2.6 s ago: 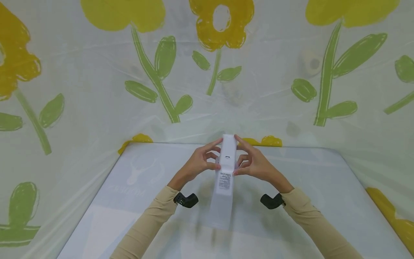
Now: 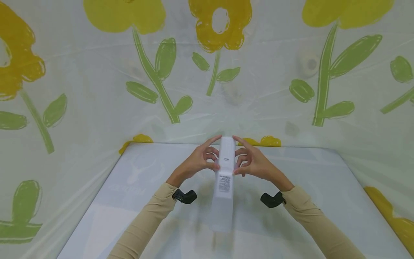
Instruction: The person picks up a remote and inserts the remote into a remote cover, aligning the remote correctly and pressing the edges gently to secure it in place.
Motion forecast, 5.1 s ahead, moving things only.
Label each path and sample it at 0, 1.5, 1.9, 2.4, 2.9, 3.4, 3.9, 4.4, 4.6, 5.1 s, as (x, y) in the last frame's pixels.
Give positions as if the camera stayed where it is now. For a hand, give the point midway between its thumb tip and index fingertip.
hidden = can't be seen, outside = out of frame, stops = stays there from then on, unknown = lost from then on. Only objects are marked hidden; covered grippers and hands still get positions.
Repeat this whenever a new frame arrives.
white remote control: (226, 166) (227, 170) (227, 170) (229, 170) (230, 169) (229, 169) (229, 168) (229, 172) stops

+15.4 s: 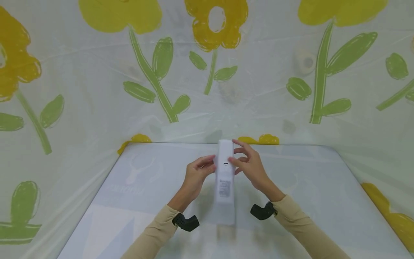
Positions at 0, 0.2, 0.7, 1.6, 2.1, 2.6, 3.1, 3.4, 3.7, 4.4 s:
white remote control: (225, 171) (225, 175) (226, 179) (220, 176) (220, 179) (222, 181) (226, 178) (226, 180) (226, 182) (223, 181)
right hand: (229, 150) (227, 152) (226, 155) (227, 166) (226, 167) (226, 159) (229, 154) (230, 156) (231, 157) (230, 168)

